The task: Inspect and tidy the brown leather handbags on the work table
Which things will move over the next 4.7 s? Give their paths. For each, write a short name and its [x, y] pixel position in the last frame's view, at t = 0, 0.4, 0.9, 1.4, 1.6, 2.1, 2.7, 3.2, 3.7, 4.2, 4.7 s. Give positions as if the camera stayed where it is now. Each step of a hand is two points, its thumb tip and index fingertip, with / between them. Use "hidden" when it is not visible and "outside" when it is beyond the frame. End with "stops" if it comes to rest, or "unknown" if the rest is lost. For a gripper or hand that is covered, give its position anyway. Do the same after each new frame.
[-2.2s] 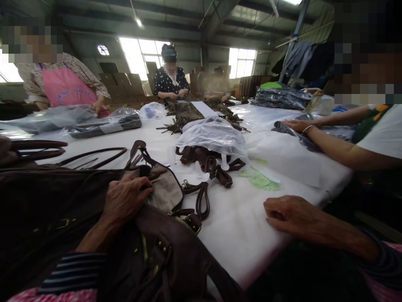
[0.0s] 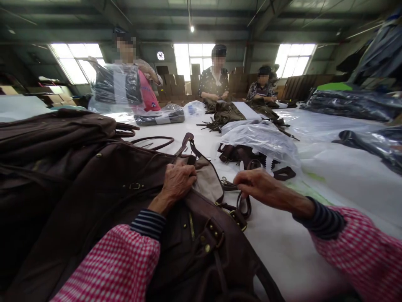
brown leather handbag: [166, 231] [166, 231] [166, 231] [166, 231] [166, 231] [166, 231] [157, 238] stops
brown shoulder strap with metal clasps: [242, 201] [270, 208] [268, 203] [262, 210] [261, 208] [260, 206] [216, 195] [215, 197] [218, 198] [218, 200] [219, 196]
left hand: [194, 176]/[194, 178] [195, 176]/[195, 177] [196, 175]/[194, 176] [195, 176]/[195, 176] [195, 175]/[194, 177] [195, 173]/[194, 176] [190, 173]/[190, 177] [190, 174]/[191, 177] [191, 173]/[191, 178] [188, 182]/[195, 180] [191, 173]/[191, 169]
right hand: [240, 187]/[236, 190] [262, 201]/[262, 207] [276, 229]/[261, 212] [264, 224]/[250, 204] [260, 218]/[249, 207] [256, 208]/[253, 209] [209, 186]/[205, 187] [207, 186]/[205, 187] [206, 185]/[202, 185] [204, 184]/[200, 185] [200, 179]/[196, 177]

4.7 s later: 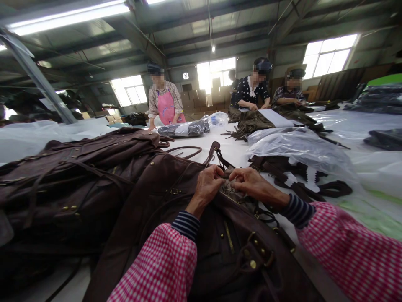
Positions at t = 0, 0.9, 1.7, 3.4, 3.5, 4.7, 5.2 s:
brown leather handbag: [201, 237] [202, 237] [201, 236] [192, 170] [191, 172] [201, 240] [199, 249]
brown shoulder strap with metal clasps: [254, 206] [260, 205] [259, 201] [254, 201] [252, 200] [263, 203] [266, 183]
left hand: [224, 180]/[223, 176] [229, 185]/[230, 187] [231, 176]/[229, 180] [228, 171]/[224, 178] [228, 172]/[224, 179] [233, 199]/[242, 200] [217, 194]/[220, 199]
right hand: [233, 187]/[229, 184] [243, 186]/[241, 189] [233, 169]/[235, 172] [227, 166]/[228, 170] [226, 166]/[228, 171] [268, 187]/[249, 183] [264, 173]/[255, 172]

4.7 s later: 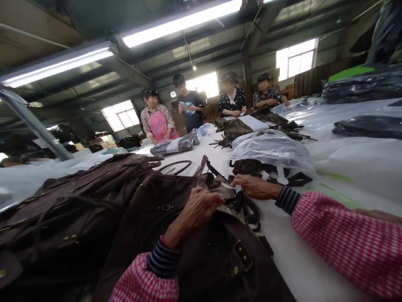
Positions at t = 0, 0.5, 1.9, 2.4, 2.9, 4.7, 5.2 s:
brown leather handbag: [192, 247] [189, 256] [191, 254] [194, 253] [195, 242] [197, 229] [197, 227]
brown shoulder strap with metal clasps: [247, 204] [244, 185] hidden hidden hidden hidden hidden
left hand: [216, 205]/[224, 205] [199, 203]/[201, 207] [198, 193]/[205, 199] [201, 194]/[207, 201] [226, 189]/[228, 180] [209, 164]/[215, 175] [203, 160]/[208, 166]
right hand: [249, 189]/[233, 188] [241, 177]/[234, 177] [208, 207]/[203, 205] [215, 224]/[211, 225] [218, 222]/[223, 223] [210, 175]/[211, 174] [208, 167]/[210, 168]

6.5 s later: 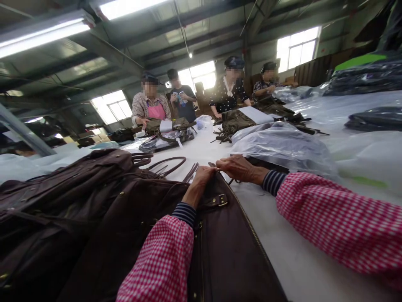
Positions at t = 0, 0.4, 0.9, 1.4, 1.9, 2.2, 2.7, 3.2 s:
brown leather handbag: [188, 243] [188, 249] [189, 260] [173, 290] outside outside outside outside
right hand: [223, 169]/[220, 170] [244, 198]/[246, 201] [270, 240]/[263, 241] outside [286, 281]/[300, 288] [286, 266]/[290, 272] [282, 248]/[284, 257] [299, 251]/[282, 254]

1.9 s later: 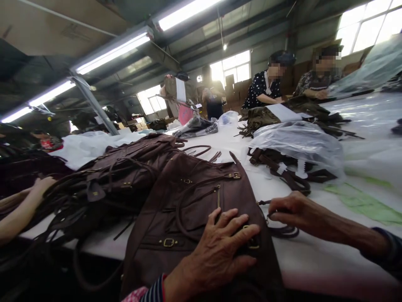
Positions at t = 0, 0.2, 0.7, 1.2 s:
left hand: [257, 268]/[260, 231] [264, 265]/[265, 231] [278, 269]/[277, 231] [280, 272]/[281, 242]
right hand: [267, 217]/[276, 226] [270, 213]/[273, 220] [272, 207]/[273, 214] [283, 209]/[271, 210]

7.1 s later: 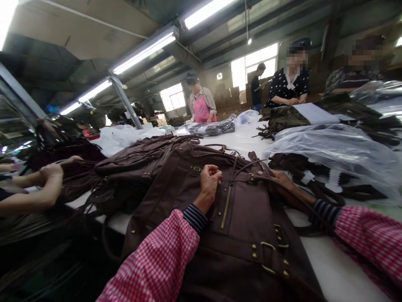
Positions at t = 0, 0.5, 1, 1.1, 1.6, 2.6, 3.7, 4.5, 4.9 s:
brown leather handbag: [207, 218] [214, 224] [209, 214] [207, 209] [207, 209] [207, 194] [213, 191] [212, 202] [205, 202]
left hand: [222, 173]/[220, 168] [237, 185]/[234, 183] [232, 178]/[226, 174] [231, 175]/[225, 173] [215, 180]/[214, 171] [248, 145]/[246, 145] unknown

